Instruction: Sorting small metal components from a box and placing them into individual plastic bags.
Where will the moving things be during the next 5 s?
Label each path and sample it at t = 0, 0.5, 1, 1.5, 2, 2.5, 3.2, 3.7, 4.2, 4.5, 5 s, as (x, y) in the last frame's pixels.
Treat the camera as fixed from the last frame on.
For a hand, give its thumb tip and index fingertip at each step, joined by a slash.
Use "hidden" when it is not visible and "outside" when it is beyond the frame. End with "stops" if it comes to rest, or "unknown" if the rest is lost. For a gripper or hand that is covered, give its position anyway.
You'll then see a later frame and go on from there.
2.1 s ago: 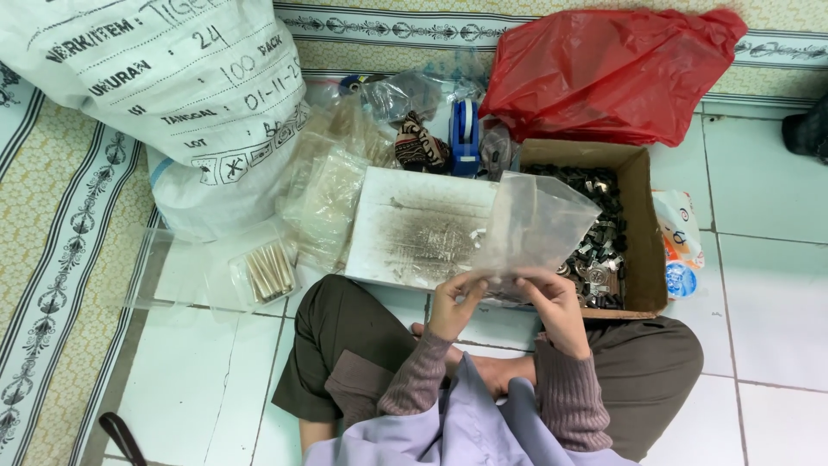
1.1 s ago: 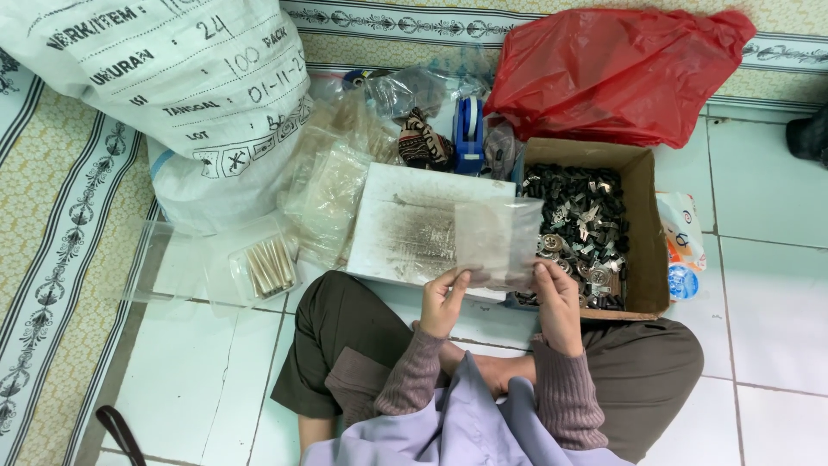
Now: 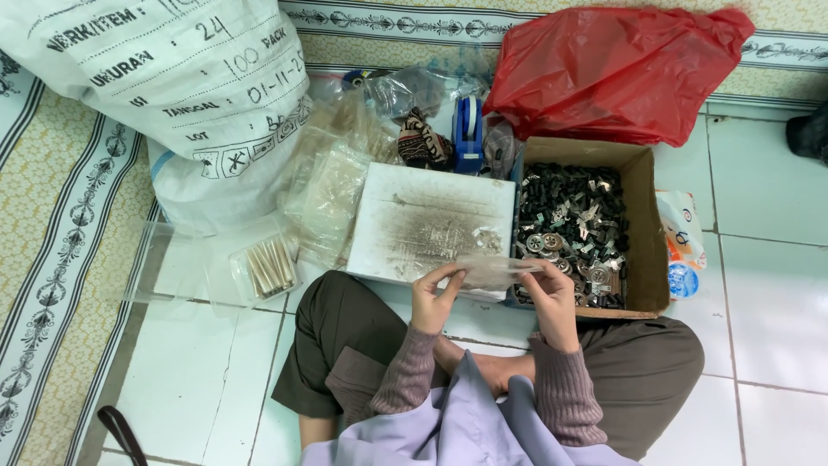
clear plastic bag with metal parts: (494, 273) (495, 291) (493, 294) (492, 281) (492, 283) (497, 297) (493, 290) (489, 284) (491, 287) (491, 289) (483, 297)
left hand: (463, 273)/(469, 265) (457, 276)/(463, 285) (450, 281)/(470, 292) (458, 273)/(453, 250) (459, 277)/(463, 289) (460, 300)/(460, 303) (460, 291)/(467, 278) (453, 283)/(458, 289) (468, 293)/(456, 299) (467, 292)/(459, 290) (468, 298)/(470, 287)
right hand: (517, 271)/(512, 266) (536, 283)/(530, 287) (532, 283)/(518, 288) (522, 279)/(533, 248) (532, 280)/(524, 279) (539, 284)/(533, 290) (525, 290)/(530, 271) (531, 280)/(524, 280) (535, 281)/(518, 293) (535, 293)/(516, 298) (505, 294)/(495, 292)

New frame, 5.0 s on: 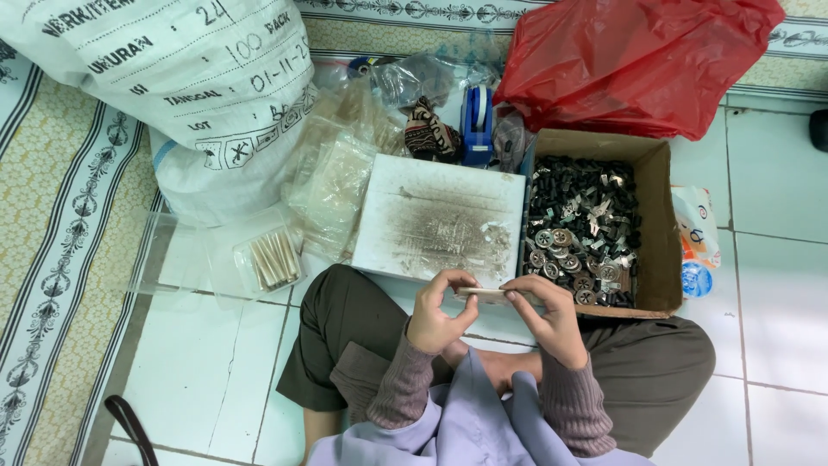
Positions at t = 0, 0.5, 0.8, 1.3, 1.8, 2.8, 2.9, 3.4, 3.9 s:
clear plastic bag with metal parts: (489, 295) (488, 295) (482, 292) (479, 285) (487, 280) (477, 285) stops
left hand: (473, 296)/(475, 285) (479, 289)/(478, 284) (494, 300)/(491, 278) (481, 299)/(479, 263) (476, 284)/(480, 265) (476, 283)/(474, 269) (483, 293)/(477, 269) (476, 289)/(477, 279) (462, 280)/(470, 280)
right hand: (511, 292)/(502, 291) (499, 304)/(493, 289) (510, 285)/(503, 288) (514, 282)/(493, 283) (502, 281)/(497, 258) (506, 285)/(493, 276) (508, 280)/(496, 270) (516, 285)/(502, 284) (510, 271)/(493, 274)

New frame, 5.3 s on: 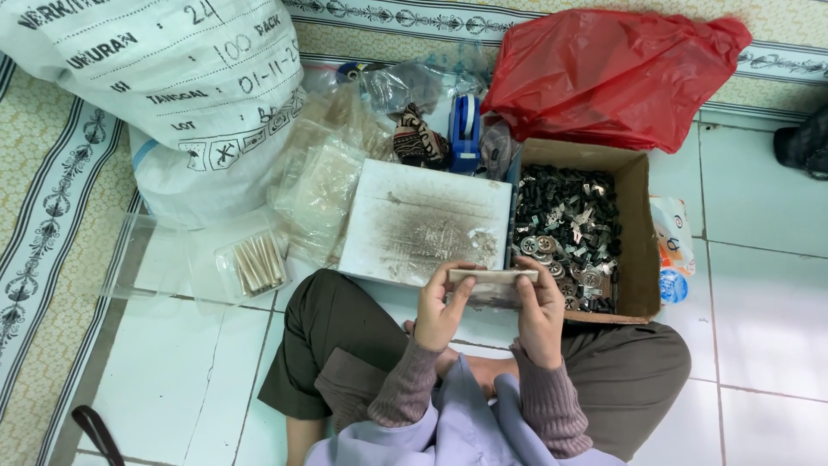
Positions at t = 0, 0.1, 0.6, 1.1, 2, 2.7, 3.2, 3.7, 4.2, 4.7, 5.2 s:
clear plastic bag with metal parts: (493, 286) (492, 286) (486, 287) (492, 308) (477, 305) (489, 280) (481, 287) (477, 294) (470, 298) (488, 309) (494, 310)
left hand: (474, 278)/(477, 268) (471, 276)/(477, 269) (469, 280)/(468, 276) (496, 309)/(486, 283) (488, 307)/(482, 300) (472, 294)/(465, 292) (488, 298)/(484, 293) (482, 301)/(479, 298) (478, 308)/(467, 300) (476, 310)/(477, 299) (458, 310)/(471, 315)
right hand: (522, 277)/(514, 259) (517, 279)/(510, 254) (519, 279)/(515, 269) (505, 302)/(501, 297) (501, 300)/(497, 296) (516, 296)/(516, 290) (504, 301)/(505, 292) (515, 298)/(507, 294) (499, 307)/(498, 304) (511, 306)/(508, 303) (532, 311)/(528, 309)

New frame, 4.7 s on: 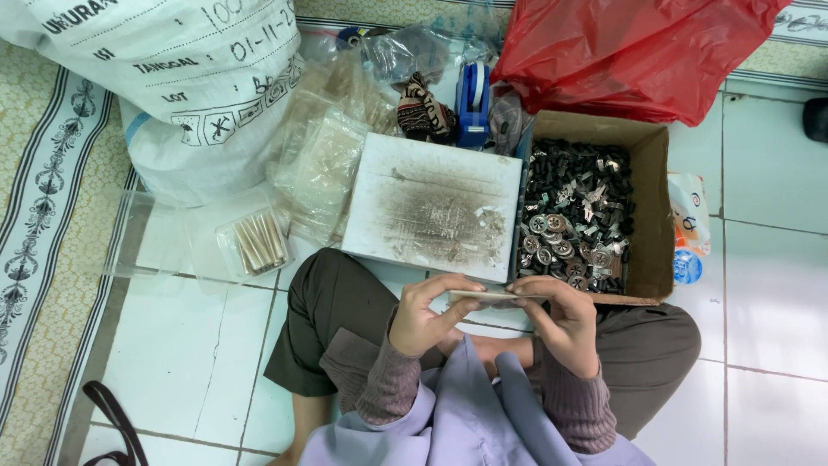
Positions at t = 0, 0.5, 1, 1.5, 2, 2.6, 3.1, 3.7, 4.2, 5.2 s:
clear plastic bag with metal parts: (494, 300) (500, 300) (498, 309) (507, 307) (503, 313) (500, 302) (497, 290) (484, 297) (481, 286) (480, 298)
left hand: (481, 302)/(482, 290) (462, 301)/(476, 308) (456, 303)/(460, 325) (476, 309)/(474, 327) (476, 305)/(477, 316) (487, 302)/(499, 295) (492, 299)/(498, 296) (485, 292)/(485, 284) (478, 289)/(480, 282) (491, 302)/(483, 298)
right hand: (518, 297)/(515, 293) (540, 301)/(536, 300) (540, 295)/(518, 318) (538, 328)/(532, 302) (532, 312)/(532, 314) (527, 305)/(527, 285) (508, 294)/(503, 292) (503, 283)/(501, 283) (511, 282)/(507, 270) (497, 288)/(497, 288)

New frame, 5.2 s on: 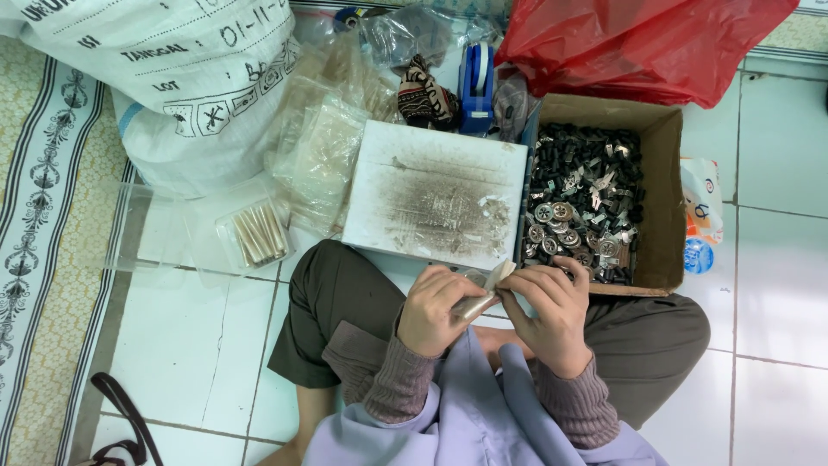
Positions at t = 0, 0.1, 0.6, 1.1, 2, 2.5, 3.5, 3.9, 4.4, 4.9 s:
clear plastic bag with metal parts: (483, 291) (481, 292) (481, 292) (501, 303) (491, 300) (487, 288) (443, 212) (456, 204) (455, 202) (463, 200)
left hand: (495, 295)/(486, 291) (494, 295)/(483, 293) (484, 296)/(481, 291) (490, 308)/(495, 299) (467, 297)/(484, 285) (470, 279)/(465, 248) (432, 228)/(421, 202) (428, 216)/(416, 194) stops
right hand: (501, 281)/(501, 281) (501, 280)/(500, 280) (514, 278)/(508, 259) (527, 294)/(528, 293) (520, 295)/(512, 282) (512, 270)/(509, 266) (435, 198)/(429, 183) (427, 178)/(420, 165) (507, 138)/(501, 126) (436, 182)/(426, 164)

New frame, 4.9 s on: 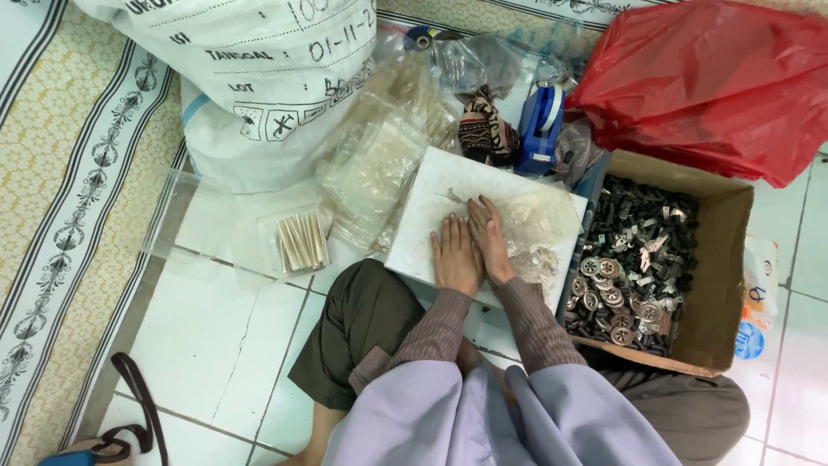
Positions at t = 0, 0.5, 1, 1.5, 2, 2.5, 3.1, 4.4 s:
left hand: (474, 242)/(462, 219) (475, 241)/(466, 218) (486, 246)/(473, 218) (495, 255)/(488, 242) (485, 231)/(468, 199) (481, 216)/(481, 201) (486, 195)/(490, 189) (498, 200)/(490, 192)
right hand: (494, 217)/(482, 194) (523, 197)/(513, 178) (576, 178)/(574, 170) (558, 215)/(565, 207) (532, 201)/(531, 193) (543, 202)/(555, 186) (541, 210)/(539, 207) (538, 212)/(537, 203)

